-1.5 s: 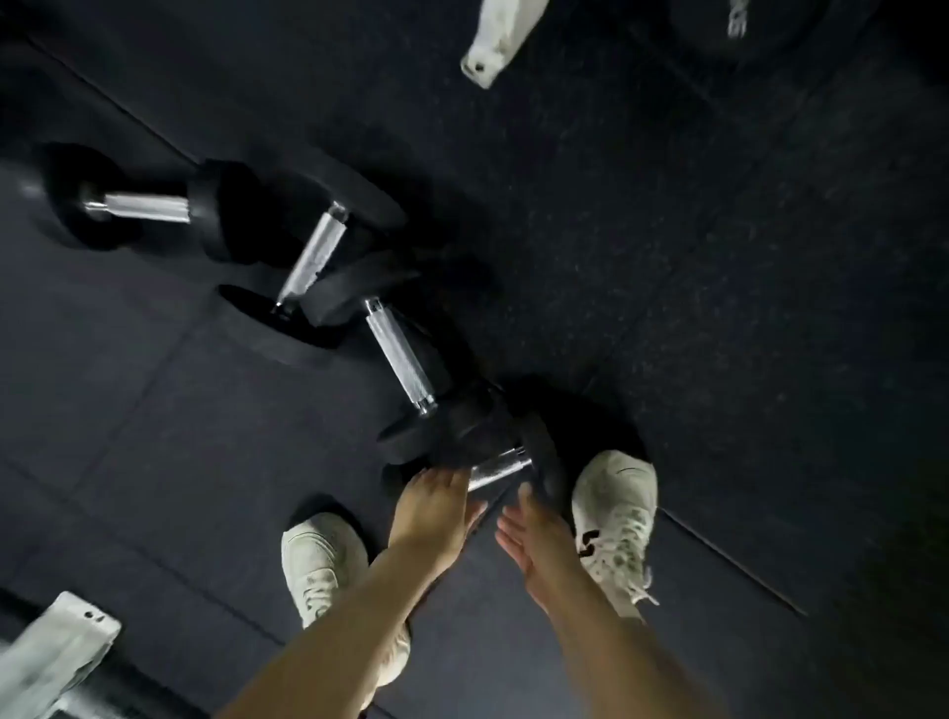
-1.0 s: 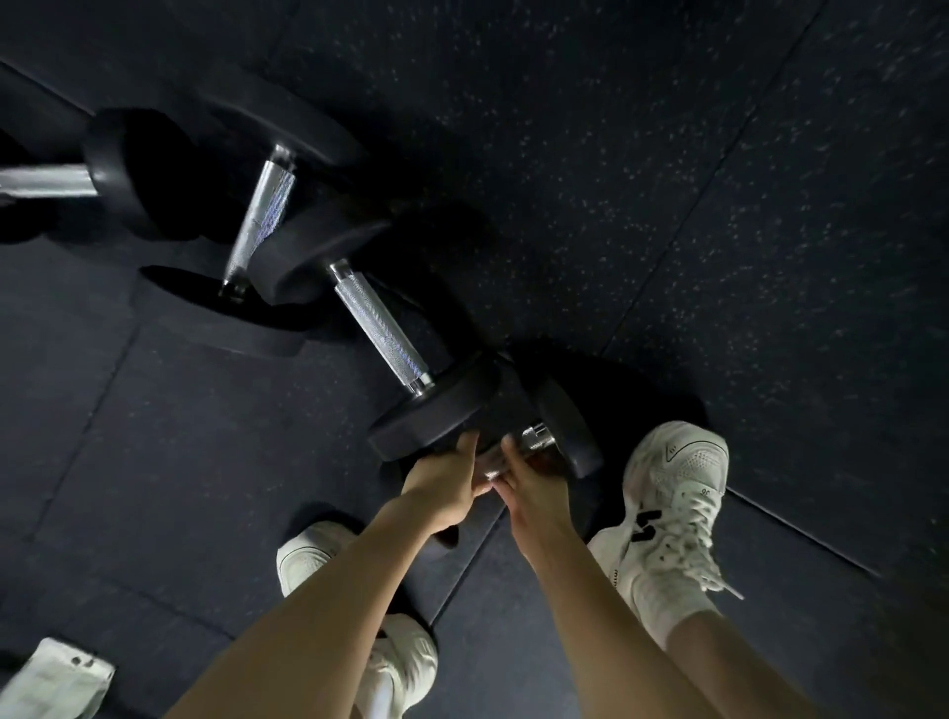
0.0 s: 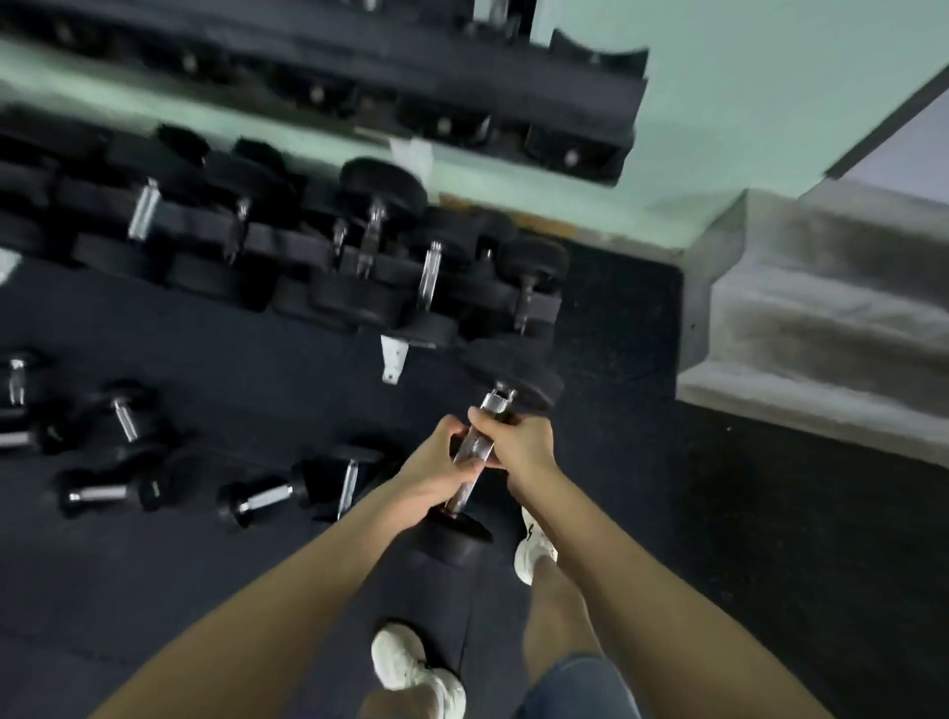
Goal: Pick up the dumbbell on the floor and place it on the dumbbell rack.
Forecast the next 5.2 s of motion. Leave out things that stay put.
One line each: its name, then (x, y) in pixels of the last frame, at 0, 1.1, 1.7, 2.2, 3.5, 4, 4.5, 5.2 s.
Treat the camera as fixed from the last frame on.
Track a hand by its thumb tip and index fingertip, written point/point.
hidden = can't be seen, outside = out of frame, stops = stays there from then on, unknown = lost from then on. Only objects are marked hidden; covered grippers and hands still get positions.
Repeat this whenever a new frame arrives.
small black dumbbell with chrome handle: (477, 449) (592, 71) (596, 79) (603, 81) hidden hidden hidden hidden
left hand: (481, 459)/(470, 434) (593, 76)/(579, 71) (598, 88)/(586, 84) (608, 82)/(582, 88) (326, 584)/(331, 593) (375, 525)/(379, 531) (389, 497)/(397, 506) (377, 492)/(380, 495)
right hand: (464, 416)/(476, 423) (579, 45)/(588, 53) (586, 64)/(595, 62) (597, 59)/(599, 78) (412, 527)/(425, 520) (400, 519)/(413, 509) (397, 528)/(401, 531) (376, 532)/(381, 539)

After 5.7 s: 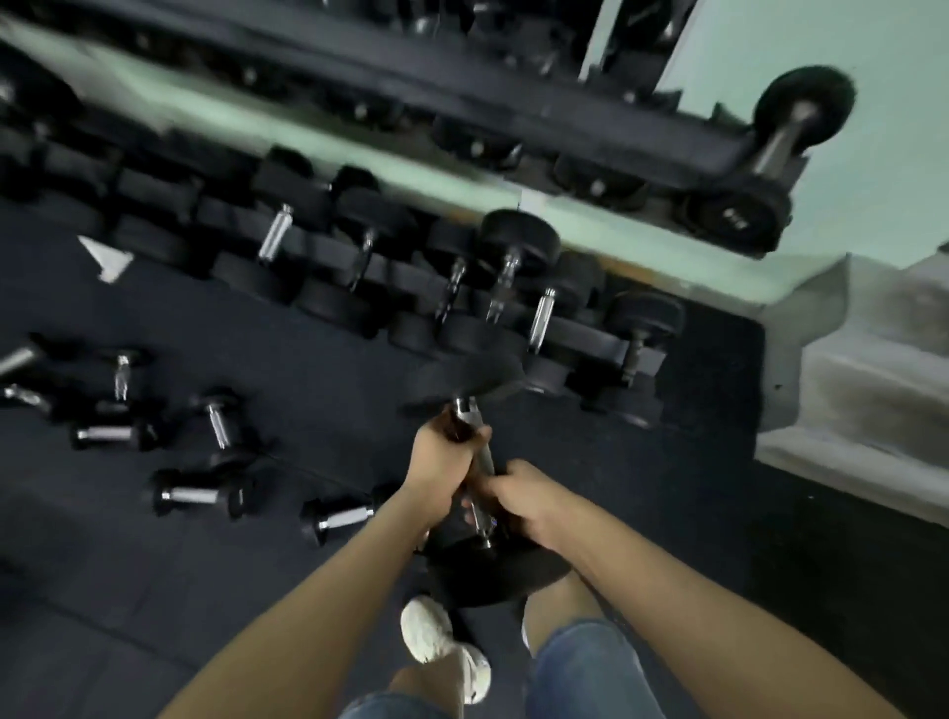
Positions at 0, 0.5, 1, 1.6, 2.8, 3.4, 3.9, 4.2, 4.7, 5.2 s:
large black dumbbell with chrome handle: (477, 477) (545, 237) (606, 132) (620, 132) stops
large black dumbbell with chrome handle: (426, 518) (426, 518) (426, 518) (426, 518) (426, 518) (426, 518) (426, 518) (424, 518) (427, 522) (433, 537)
left hand: (487, 430)/(484, 427) (567, 183)/(561, 181) (630, 84)/(614, 86) (639, 87)/(635, 91) (468, 311)/(471, 319) (432, 524)/(436, 532) (400, 519)/(395, 517) (419, 513)/(407, 510) (428, 519)/(418, 523) (436, 546)/(428, 547)
right hand: (466, 485)/(465, 492) (530, 235)/(529, 250) (594, 115)/(589, 130) (610, 117)/(603, 124) (580, 305)/(587, 303) (481, 513)/(491, 510) (425, 495)/(435, 506) (422, 497)/(434, 508) (424, 498)/(421, 503) (431, 507)/(428, 514)

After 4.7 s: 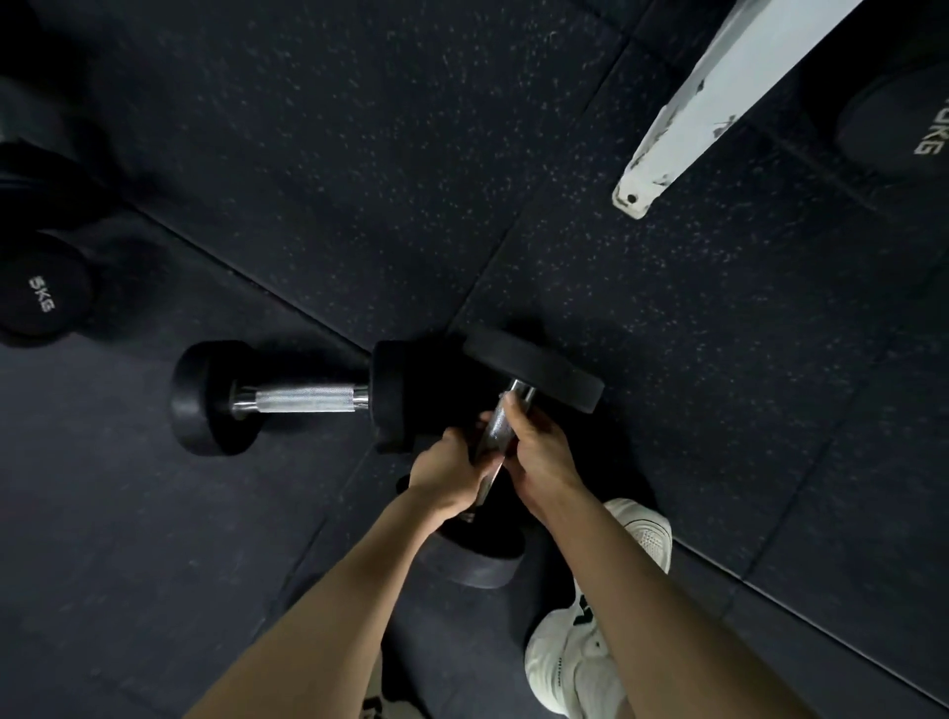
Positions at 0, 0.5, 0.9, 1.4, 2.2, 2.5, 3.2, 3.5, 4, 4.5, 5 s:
large black dumbbell with chrome handle: (495, 448) (557, 580) hidden hidden hidden hidden hidden hidden hidden hidden hidden
left hand: (503, 446)/(473, 440) (570, 624)/(543, 625) unknown
right hand: (503, 397)/(492, 407) (572, 480)/(556, 501) unknown

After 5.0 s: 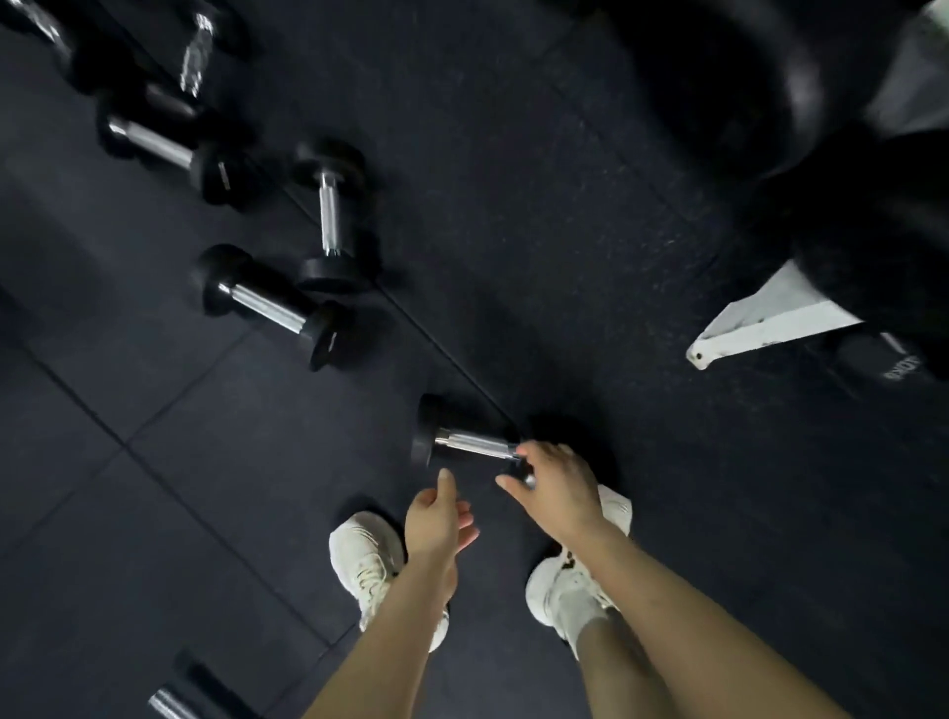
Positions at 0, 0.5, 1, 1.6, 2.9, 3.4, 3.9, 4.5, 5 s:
left hand: (444, 470)/(459, 491) (460, 426)/(463, 436) (472, 436)/(473, 442) unknown
right hand: (496, 478)/(517, 455) (478, 461)/(493, 445) (492, 482)/(513, 475) unknown

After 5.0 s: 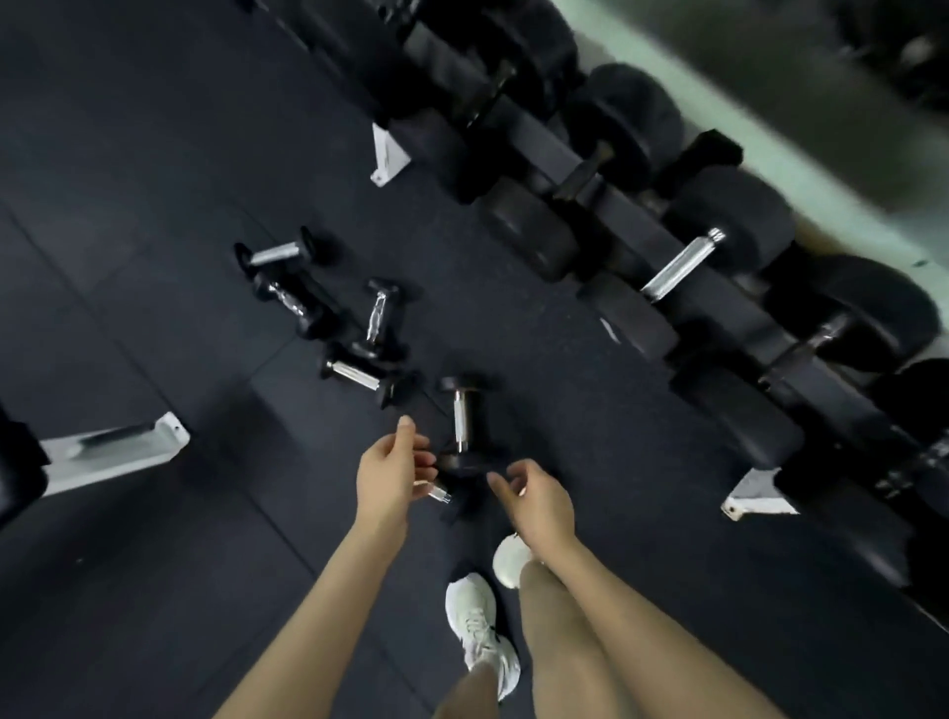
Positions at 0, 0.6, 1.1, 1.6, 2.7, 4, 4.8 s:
small black dumbbell with chrome handle: (464, 421) (464, 421) (460, 420) (444, 430) outside outside outside
left hand: (407, 417)/(429, 444) (432, 382)/(442, 399) (461, 394)/(468, 404) (447, 404)/(445, 418) outside outside outside
right hand: (489, 475)/(506, 474) (459, 417)/(475, 421) (453, 427)/(453, 434) (426, 443)/(438, 450) (882, 102)/(883, 124) outside outside

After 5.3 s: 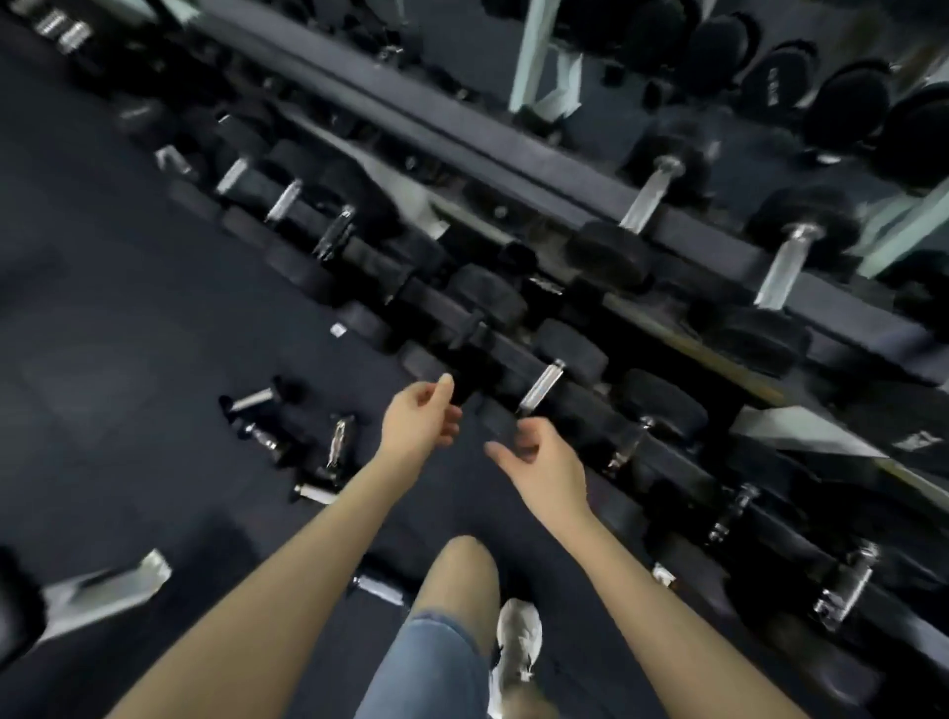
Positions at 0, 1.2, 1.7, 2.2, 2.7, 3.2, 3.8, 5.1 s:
small black dumbbell with chrome handle: (378, 589) (378, 589) (380, 587) (376, 605) (283, 579) (342, 387) (486, 211) (533, 138)
left hand: (449, 373)/(456, 397) (366, 592)/(362, 595) (368, 570)/(369, 574) (366, 582)/(368, 583) (283, 539)/(289, 535) (353, 337)/(356, 336) (504, 164)/(505, 174) (531, 107)/(524, 118)
right hand: (484, 444)/(512, 424) (383, 604)/(396, 572) (384, 601)/(395, 578) (375, 623)/(384, 593) (273, 602)/(303, 572) (315, 399)/(356, 376) (460, 208)/(499, 209) (519, 138)/(561, 145)

